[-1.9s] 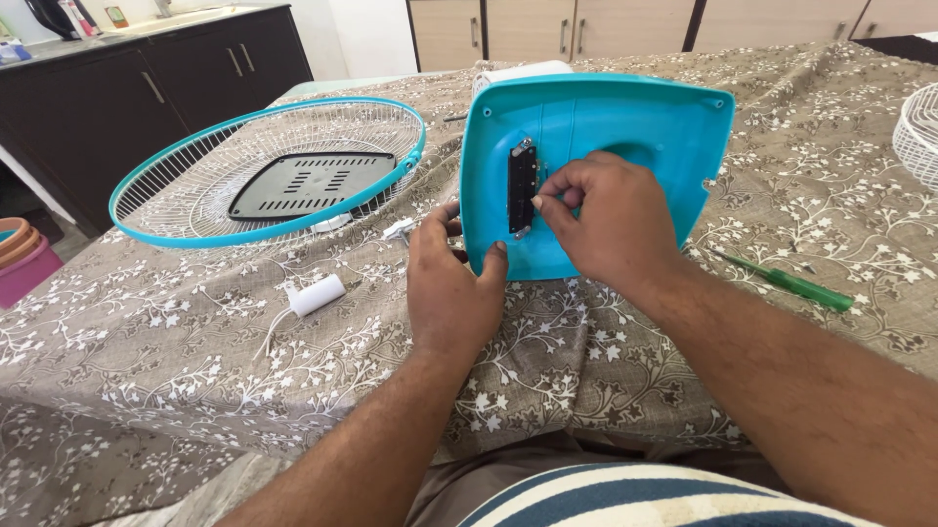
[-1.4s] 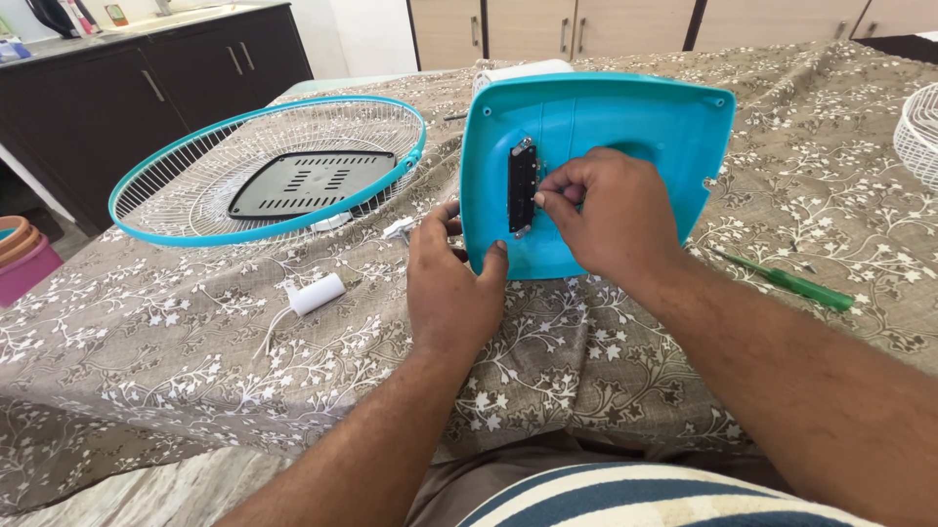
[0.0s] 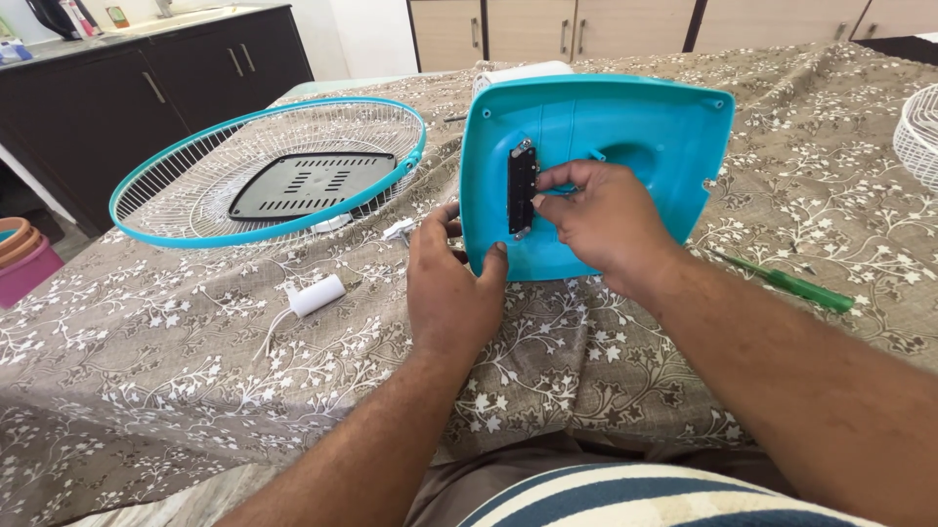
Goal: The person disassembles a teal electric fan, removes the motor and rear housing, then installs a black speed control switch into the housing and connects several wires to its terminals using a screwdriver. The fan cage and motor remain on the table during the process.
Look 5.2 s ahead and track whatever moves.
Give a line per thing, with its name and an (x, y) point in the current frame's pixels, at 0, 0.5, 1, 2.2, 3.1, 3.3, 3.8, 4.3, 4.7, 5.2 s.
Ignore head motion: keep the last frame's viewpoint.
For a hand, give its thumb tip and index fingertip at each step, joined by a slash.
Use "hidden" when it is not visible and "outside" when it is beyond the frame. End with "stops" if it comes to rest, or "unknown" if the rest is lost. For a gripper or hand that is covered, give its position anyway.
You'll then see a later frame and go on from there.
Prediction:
right hand: (534, 206)/(534, 191) (535, 206)/(537, 198) (538, 200)/(545, 199) (599, 220)/(601, 197) (584, 208)/(579, 192) (584, 210)/(566, 205) (580, 213)/(579, 204) (578, 208)/(583, 197) (577, 210)/(586, 194) (588, 195)/(587, 183)

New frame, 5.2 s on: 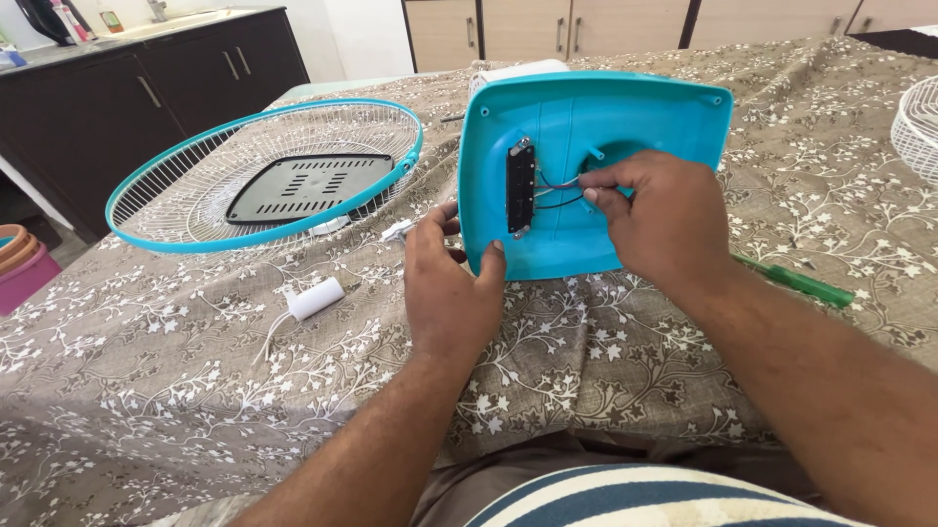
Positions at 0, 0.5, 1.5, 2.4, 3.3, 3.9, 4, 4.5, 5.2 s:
thin coloured switch wires: (564, 187) (554, 191) (548, 199) (544, 195) (555, 194) (545, 197) (545, 197) (557, 188) (545, 198)
right hand: (587, 194)/(586, 181) (566, 189)/(562, 177) (549, 193)/(551, 185) (551, 192)/(570, 165) (563, 202)/(565, 186) (550, 193)/(555, 184) (547, 194)/(551, 182) (568, 161)/(571, 161) (551, 197)/(575, 162)

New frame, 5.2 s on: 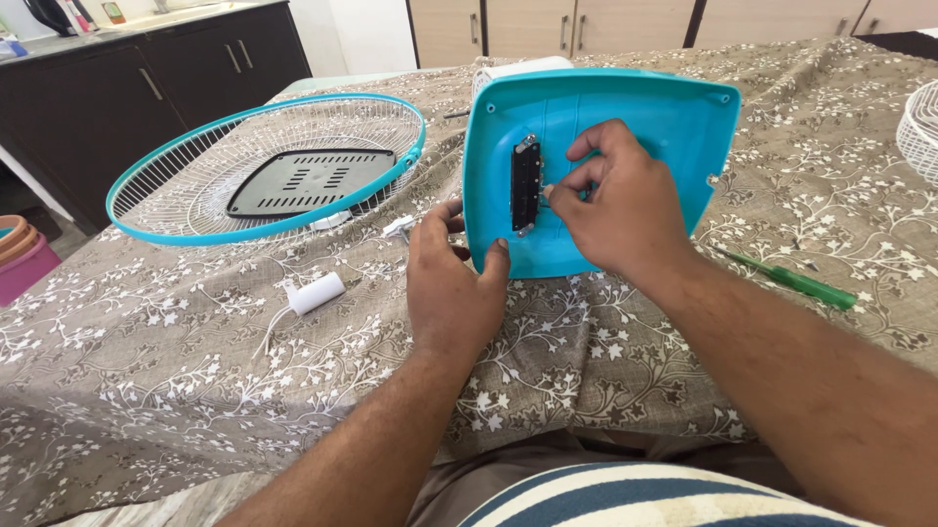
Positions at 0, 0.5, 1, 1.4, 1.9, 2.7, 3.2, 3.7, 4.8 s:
right hand: (554, 193)/(579, 158) (551, 194)/(577, 159) (555, 202)/(574, 182) (564, 196)/(594, 163) (557, 183)/(588, 150) stops

